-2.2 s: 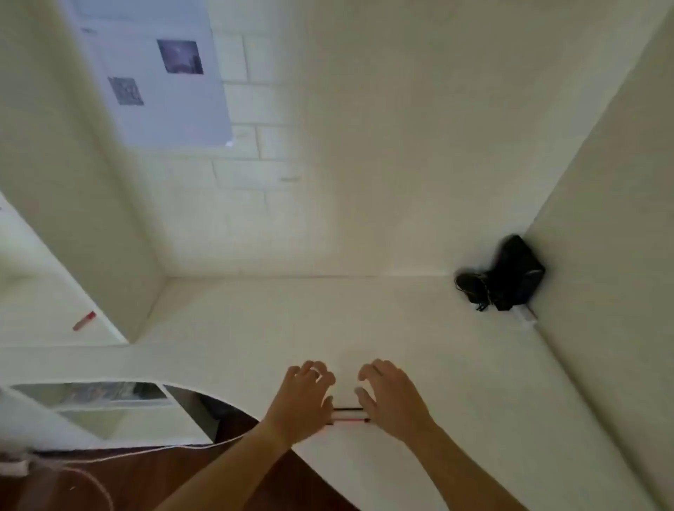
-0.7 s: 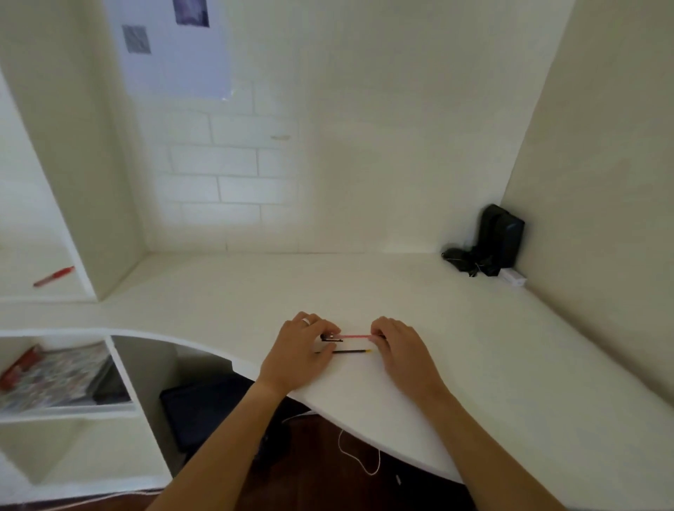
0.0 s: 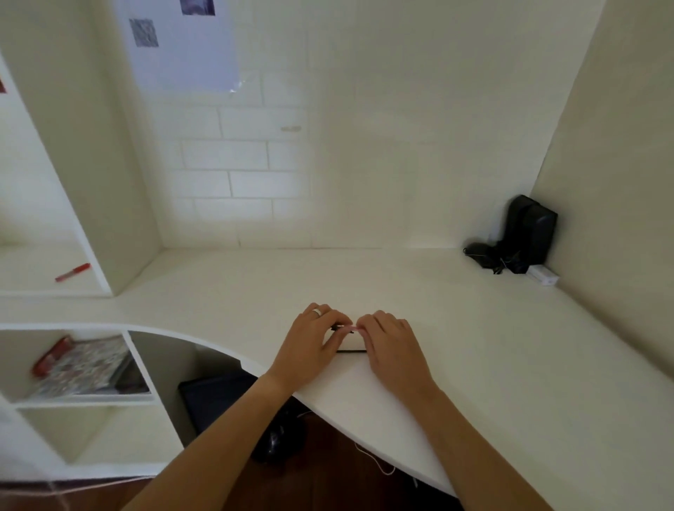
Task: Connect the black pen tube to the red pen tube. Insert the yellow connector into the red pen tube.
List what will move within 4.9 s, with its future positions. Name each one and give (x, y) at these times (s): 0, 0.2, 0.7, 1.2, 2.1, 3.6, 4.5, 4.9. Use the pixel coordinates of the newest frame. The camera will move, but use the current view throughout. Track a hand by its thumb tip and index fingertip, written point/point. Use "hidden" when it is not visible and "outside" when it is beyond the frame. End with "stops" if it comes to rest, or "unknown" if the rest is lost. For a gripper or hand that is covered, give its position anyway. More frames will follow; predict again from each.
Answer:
clear pen cap with black clip: (340, 329) (335, 331) (333, 331) (331, 330) (301, 311) hidden hidden hidden
left hand: (349, 327)/(350, 325) (346, 329)/(350, 330) (341, 331)/(348, 334) (337, 329)/(344, 333) (302, 311)/(310, 309) (339, 326)/(342, 335) stops

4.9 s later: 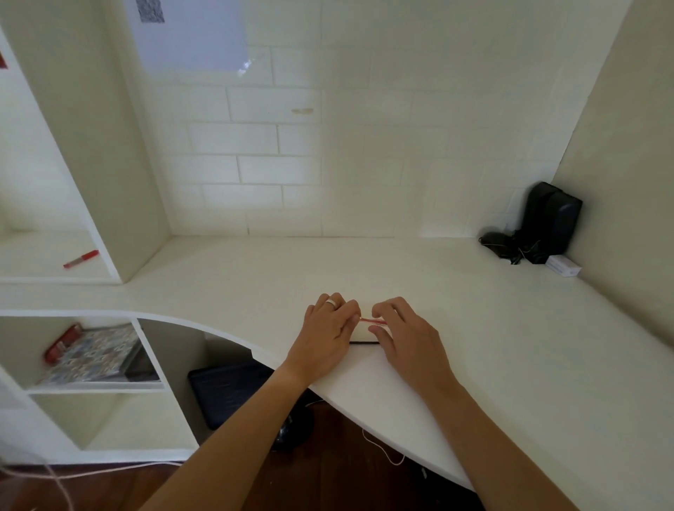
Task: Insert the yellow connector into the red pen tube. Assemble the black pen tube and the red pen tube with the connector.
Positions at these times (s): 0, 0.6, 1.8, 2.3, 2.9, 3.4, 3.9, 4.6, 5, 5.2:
red pen refill tube: (373, 321) (370, 322) (373, 324) (387, 316) (398, 315) (396, 316) (375, 325) (338, 307) (353, 318) (360, 317)
clear pen barrel with black end: hidden (408, 328) (420, 333) (431, 334) (433, 337) (431, 335) (418, 329) (444, 334) (437, 333) (436, 331)
small yellow connector tip: hidden (363, 320) hidden (342, 305) hidden hidden (349, 296) stops
left hand: (354, 311)/(354, 322) (354, 313)/(354, 325) (357, 314)/(356, 328) (339, 310)/(346, 305) (333, 289)/(342, 295) (336, 286)/(348, 284) (364, 325)/(364, 325) (311, 309)/(320, 308) (330, 318)/(337, 315) (338, 319)/(344, 318)
right hand: (373, 323)/(376, 317) (373, 319)/(375, 321) (372, 320)/(372, 322) (385, 314)/(385, 319) (388, 322)/(393, 326) (385, 319)/(390, 325) (372, 323)/(372, 325) (405, 316)/(405, 320) (398, 317)/(398, 322) (396, 319)/(395, 320)

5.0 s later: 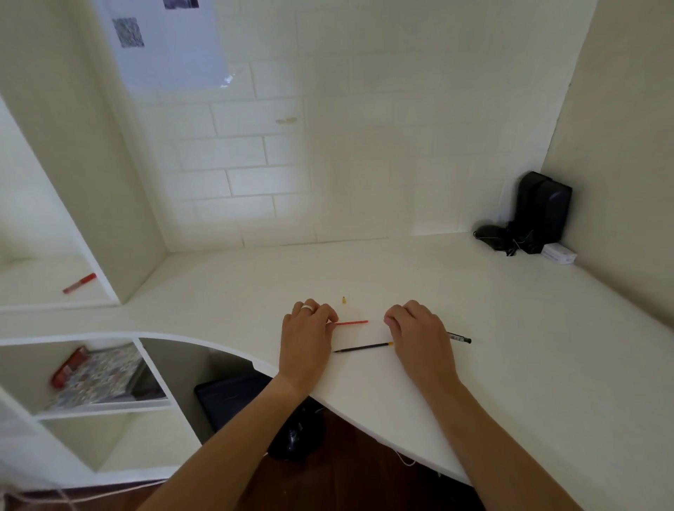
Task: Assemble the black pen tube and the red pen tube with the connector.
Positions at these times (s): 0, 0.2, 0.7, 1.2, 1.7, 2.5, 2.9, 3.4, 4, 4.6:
black pen refill tube: (364, 347) (364, 347) (355, 327) (349, 325) (350, 325) (349, 329) (361, 332) (360, 331) (364, 335) (378, 334)
clear pen barrel with black end: (434, 331) (433, 329) (432, 328) (429, 326) (428, 327) (421, 330) (413, 330) (409, 333) (401, 336) (412, 339)
left hand: (327, 323)/(334, 320) (334, 325)/(341, 323) (334, 326)/(335, 329) (321, 324)/(328, 324) (318, 327)/(329, 326) (312, 330)/(329, 326) (339, 335)/(352, 326) (344, 332)/(349, 331) (352, 332)/(349, 336) (321, 322)/(325, 314)
right hand: (394, 318)/(394, 323) (393, 320)/(391, 321) (397, 314)/(396, 317) (393, 323)/(392, 323) (392, 320)/(390, 319) (380, 330)/(376, 330) (372, 331)/(376, 333) (369, 332)/(372, 333) (363, 333)/(361, 334) (373, 331)/(373, 334)

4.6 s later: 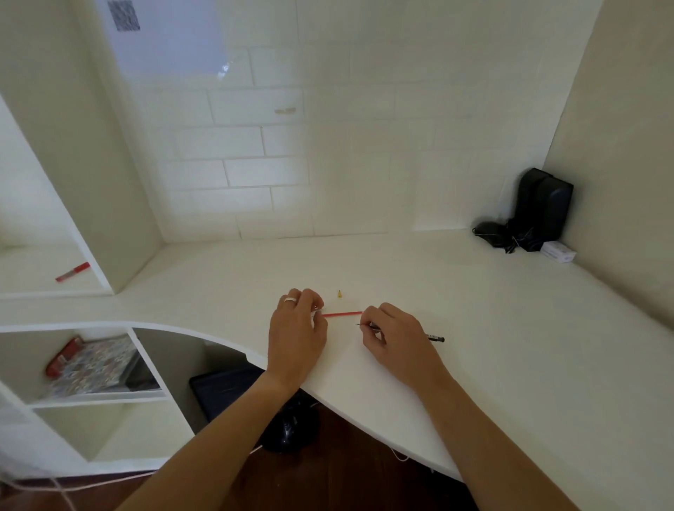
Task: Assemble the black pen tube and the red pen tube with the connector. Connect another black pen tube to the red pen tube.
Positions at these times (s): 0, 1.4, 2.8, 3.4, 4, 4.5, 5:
clear pen barrel with black end: (406, 334) (407, 329) (394, 324) (391, 326) stops
small yellow connector tip: (339, 294) (351, 324) stops
left hand: (316, 315)/(320, 308) (342, 322)/(350, 322) (348, 326)/(351, 322) stops

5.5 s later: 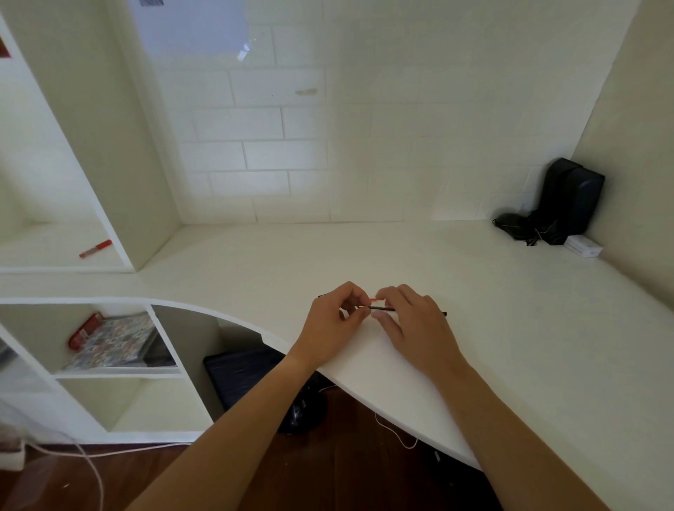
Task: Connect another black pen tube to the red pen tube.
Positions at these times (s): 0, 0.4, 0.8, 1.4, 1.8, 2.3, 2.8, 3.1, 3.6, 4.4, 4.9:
clear pen barrel with black end: (405, 311) (404, 310) (403, 310) (402, 308) (402, 307) (402, 307) (398, 305) (400, 306) (397, 308) (391, 310) (383, 316)
clear pen cap with black clip: (325, 296) hidden hidden hidden hidden hidden (327, 295) (325, 292) (339, 301) (350, 306) (352, 313)
left hand: (365, 308)/(367, 305) (365, 307)/(367, 306) (364, 307)/(366, 305) (363, 306)/(365, 305) (363, 305)/(365, 304) (361, 309)/(362, 308) (311, 292)/(316, 275) (324, 290)/(330, 286) (334, 305)/(343, 298) (345, 306)/(357, 302) (344, 314)/(358, 307)
right hand: (380, 311)/(381, 304) (381, 310)/(383, 303) (382, 313)/(386, 305) (383, 304)/(385, 308) (385, 306)/(384, 305) (383, 305)/(382, 306) (390, 307)/(386, 307) (390, 309)/(388, 309) (389, 307)/(385, 307) (384, 316)/(381, 308) (378, 318)/(379, 319)

